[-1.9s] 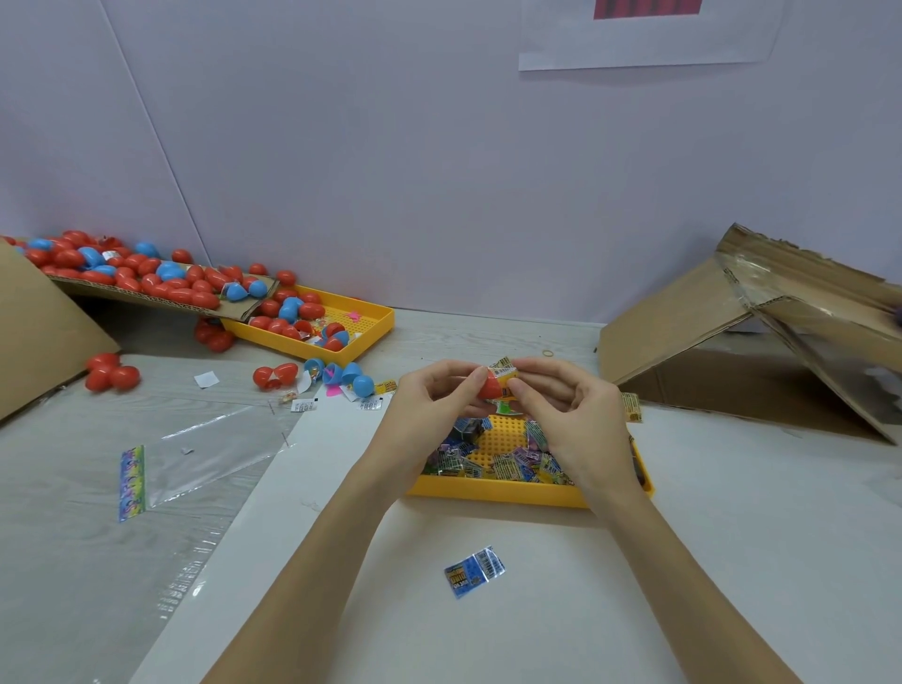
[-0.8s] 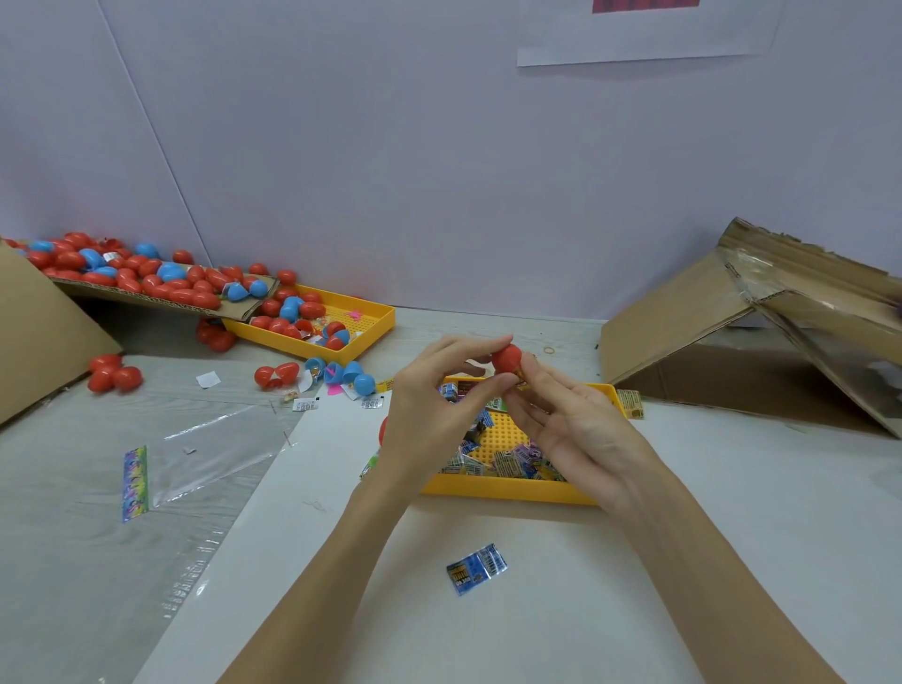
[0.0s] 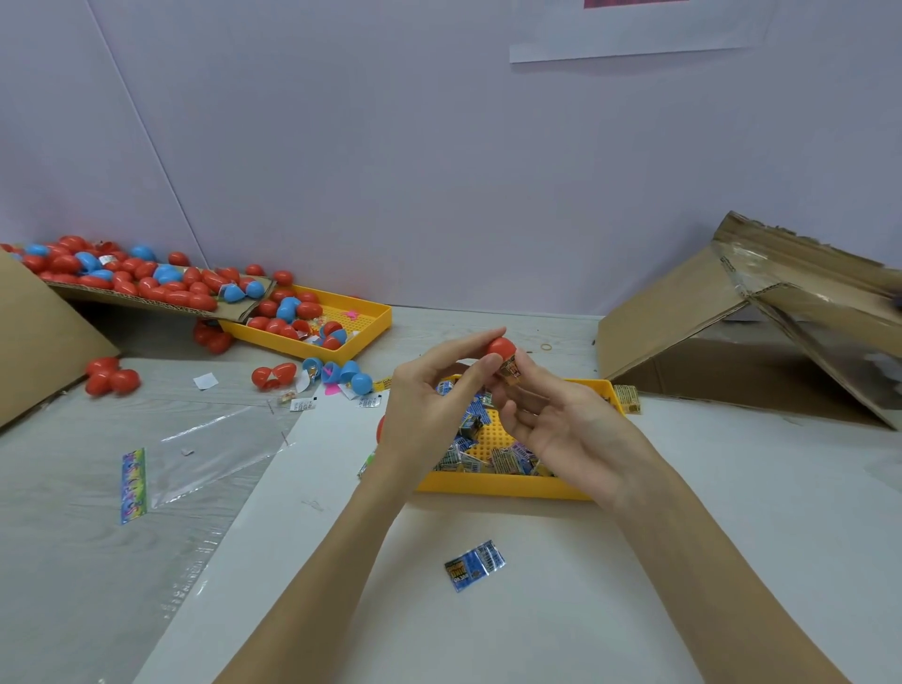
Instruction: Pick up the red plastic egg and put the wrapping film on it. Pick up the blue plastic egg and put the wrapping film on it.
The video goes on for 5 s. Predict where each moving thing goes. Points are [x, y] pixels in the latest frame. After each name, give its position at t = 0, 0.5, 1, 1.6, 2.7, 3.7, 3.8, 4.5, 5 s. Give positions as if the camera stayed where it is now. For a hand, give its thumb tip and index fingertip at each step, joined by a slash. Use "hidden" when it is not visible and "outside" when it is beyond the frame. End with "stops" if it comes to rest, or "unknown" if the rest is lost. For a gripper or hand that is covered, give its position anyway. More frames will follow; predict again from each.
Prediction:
red plastic egg: [502, 353] [507, 367] [547, 348] hidden hidden hidden hidden hidden hidden
yellow printed wrapping film: [509, 368] [507, 372] [549, 351] hidden hidden hidden hidden hidden hidden
blue plastic egg: [286, 313] [286, 313] [286, 313] [286, 313] hidden [500, 381] [503, 384] [440, 364] [440, 361]
left hand: [492, 358]/[492, 324] [488, 358]/[500, 335] [451, 337]/[472, 329] [440, 357]/[449, 360] [317, 312]/[303, 313] [500, 395]/[506, 357] [510, 398]/[510, 361] [452, 355]/[456, 343] [458, 355]/[437, 341]
right hand: [511, 354]/[485, 363] [512, 354]/[487, 371] [552, 335]/[509, 349] [502, 384]/[483, 410] [502, 385]/[482, 409] [512, 363]/[480, 373] [511, 360]/[481, 378] [494, 412]/[486, 400] [496, 408]/[489, 395]

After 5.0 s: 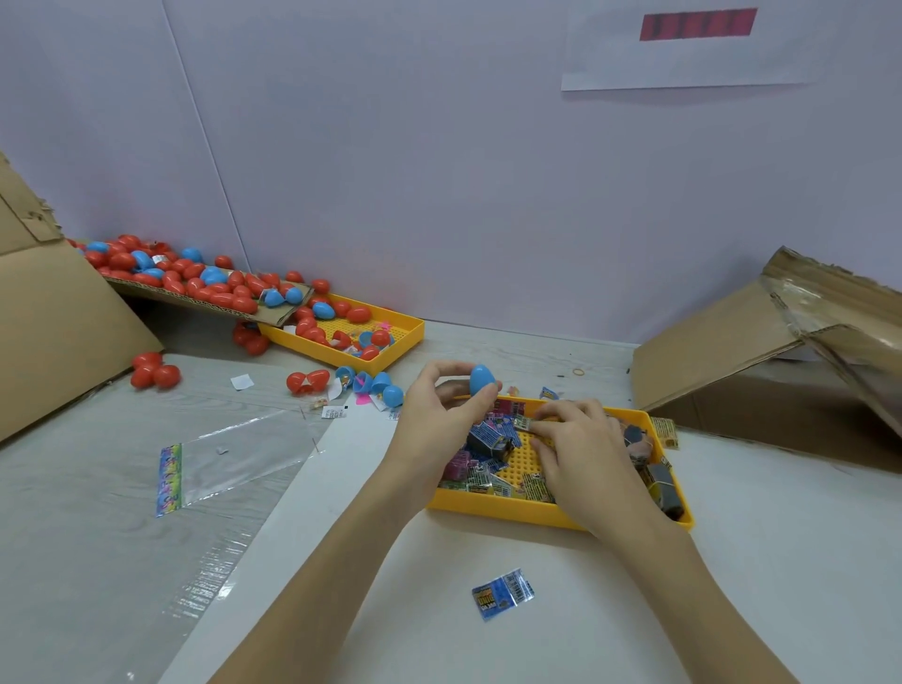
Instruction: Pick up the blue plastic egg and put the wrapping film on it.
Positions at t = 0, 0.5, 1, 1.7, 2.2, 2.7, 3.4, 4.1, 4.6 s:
blue plastic egg: [482, 381] [496, 390] [492, 388] [487, 404] [486, 401] [483, 389] [487, 394] [503, 395] [525, 405]
green printed wrapping film: hidden hidden hidden [525, 401] [521, 389] [516, 394] [543, 401] [556, 396] [548, 397]
left hand: [496, 375]/[475, 360] [509, 388]/[491, 369] [502, 385]/[487, 366] [484, 379]/[506, 387] [514, 398]/[511, 393] [518, 402]/[505, 376] [488, 377]/[493, 374] [485, 374]/[520, 373] [517, 393]/[516, 381]
right hand: [529, 431]/[521, 417] [524, 427]/[525, 432] [543, 420]/[540, 428] [542, 404]/[542, 403] [536, 397]/[526, 385] [514, 415]/[513, 393] [547, 399]/[545, 400] [556, 396]/[550, 393] [546, 393]/[544, 403]

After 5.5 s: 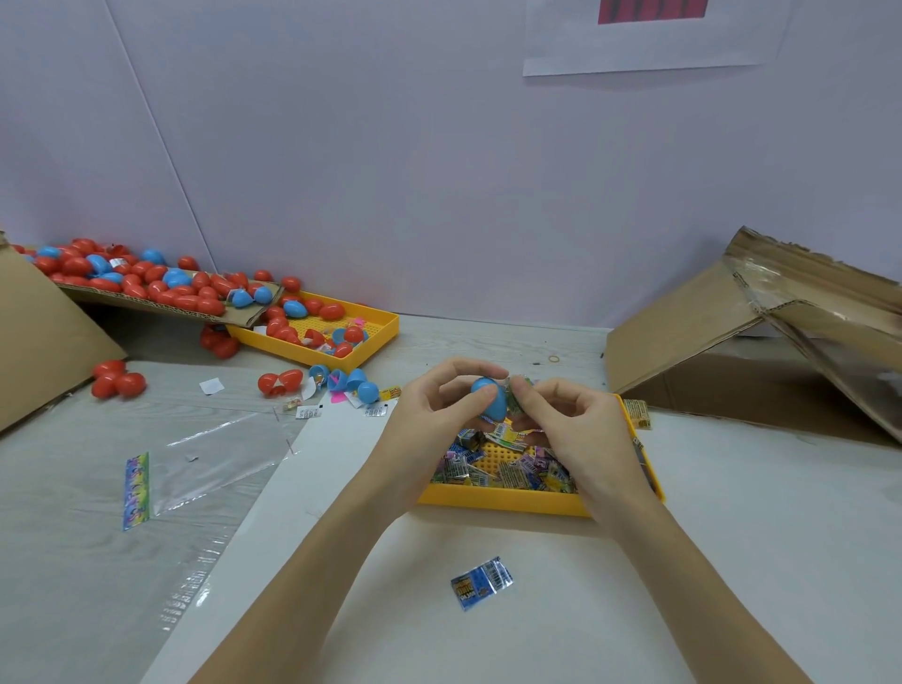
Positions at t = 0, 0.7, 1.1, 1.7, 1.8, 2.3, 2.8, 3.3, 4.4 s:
blue plastic egg: [489, 399] [486, 387] [489, 382] [489, 377] [494, 372] [493, 378] [494, 385] [496, 382] [509, 378]
green printed wrapping film: [512, 394] [504, 390] [512, 374] [513, 376] [518, 373] [510, 392] [511, 396] [509, 385] [506, 375]
left hand: [494, 384]/[503, 374] [488, 373]/[486, 359] [494, 380]/[492, 358] [493, 380]/[493, 345] [500, 389]/[497, 339] [504, 395]/[492, 346] [502, 400]/[495, 354] [498, 389]/[494, 350] [490, 368]/[493, 352]
right hand: [516, 375]/[509, 400] [518, 375]/[508, 386] [513, 381]/[509, 372] [502, 386]/[514, 368] [512, 383]/[512, 371] [507, 379]/[477, 381] [505, 381]/[482, 387] [513, 364]/[476, 377] [494, 387]/[506, 357]

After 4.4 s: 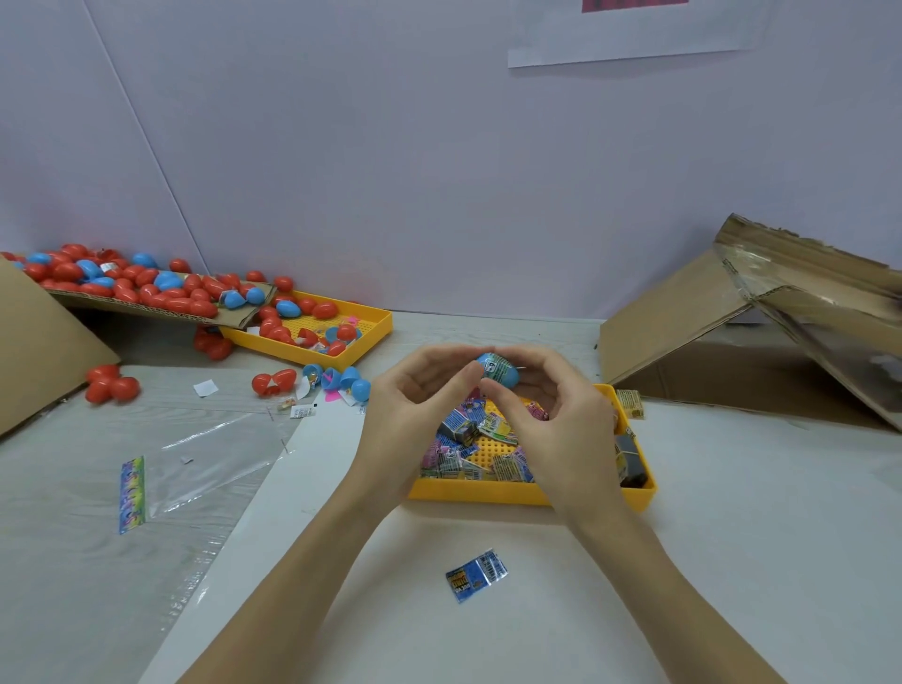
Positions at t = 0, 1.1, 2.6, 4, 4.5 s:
blue plastic egg: [498, 371] [490, 384] [468, 381] [488, 403] [490, 403]
green printed wrapping film: [495, 368] [482, 383] [471, 374] [491, 404] [490, 403]
left hand: [478, 362]/[481, 345] [474, 382]/[482, 386] [457, 352]/[479, 329] [475, 393]/[479, 405] [473, 386]/[483, 394]
right hand: [483, 380]/[495, 351] [481, 397]/[476, 362] [475, 385]/[470, 347] [491, 418]/[506, 329] [497, 419]/[510, 323]

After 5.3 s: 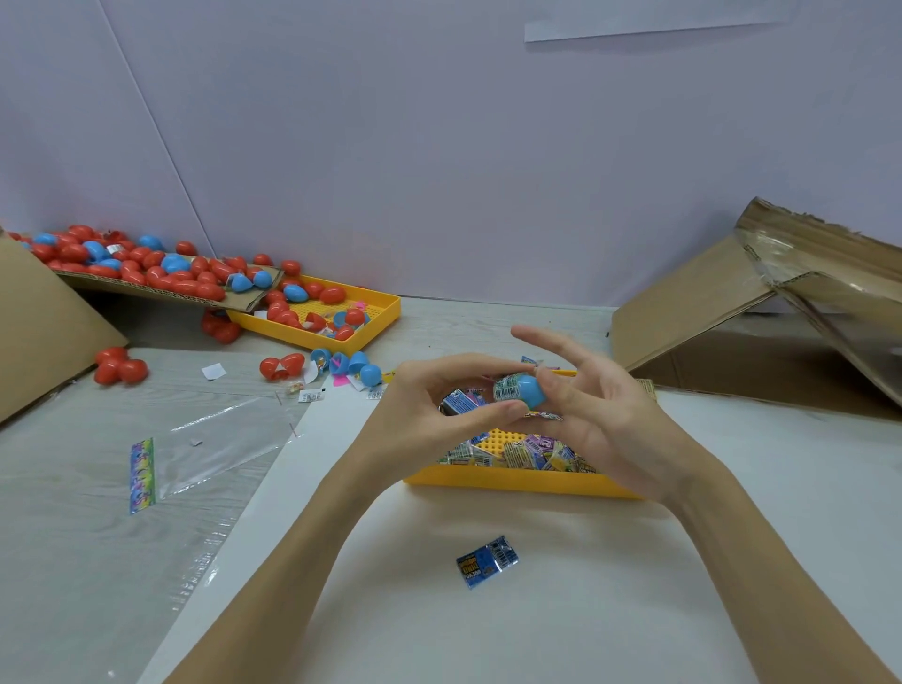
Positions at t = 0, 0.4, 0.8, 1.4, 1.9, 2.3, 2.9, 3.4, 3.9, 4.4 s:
blue plastic egg: [520, 391] [518, 405] [492, 387] [503, 373] [511, 371] [517, 377] [519, 385] [509, 380] [803, 229] outside
green printed wrapping film: [509, 388] [507, 404] [491, 387] [515, 372] [521, 381] [522, 381] [520, 385] [510, 376] [809, 226] hidden
left hand: [516, 402]/[524, 361] [518, 415]/[525, 374] [503, 397]/[501, 359] [515, 388]/[494, 338] [504, 374]/[507, 334] [504, 372]/[509, 337] [504, 375]/[518, 344] [493, 368]/[508, 343] [409, 326]/[447, 336] [382, 346]/[392, 339]
right hand: [535, 377]/[509, 333] [524, 386]/[509, 343] [505, 373]/[495, 375] [522, 358]/[499, 371] [519, 353]/[488, 363] [513, 349]/[494, 362] [514, 356]/[491, 359] [517, 355]/[483, 359] [756, 240]/[684, 218] [542, 349]/[511, 369]

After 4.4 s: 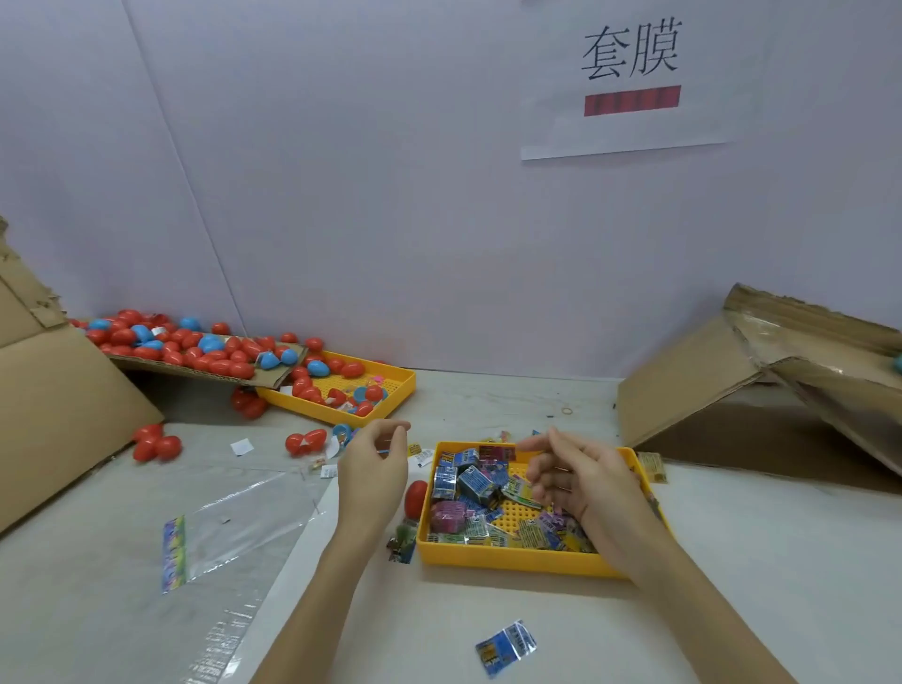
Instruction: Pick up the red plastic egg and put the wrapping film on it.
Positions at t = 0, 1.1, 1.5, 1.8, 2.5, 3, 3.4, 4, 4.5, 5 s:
red plastic egg: hidden hidden [403, 401] [500, 454] [474, 449] [480, 451] [484, 449] [482, 459] [468, 452] [465, 450]
gold printed wrapping film: hidden hidden hidden hidden hidden hidden [507, 492] [505, 447] [495, 458] [498, 462]
left hand: [398, 425]/[407, 418] [335, 393]/[326, 388] [420, 405]/[415, 380] [513, 464]/[511, 435] [500, 458]/[485, 418] [499, 463]/[483, 431] [492, 456]/[490, 417] [506, 455]/[504, 454] [487, 446]/[489, 445] [478, 440]/[481, 442]
right hand: [546, 430]/[518, 449] [533, 440]/[509, 459] [535, 441]/[512, 449] [505, 456]/[501, 435] [526, 441]/[518, 448] [509, 476]/[511, 487] [506, 476]/[524, 482] [502, 464]/[521, 459] [501, 456]/[501, 440] [536, 438]/[517, 432]

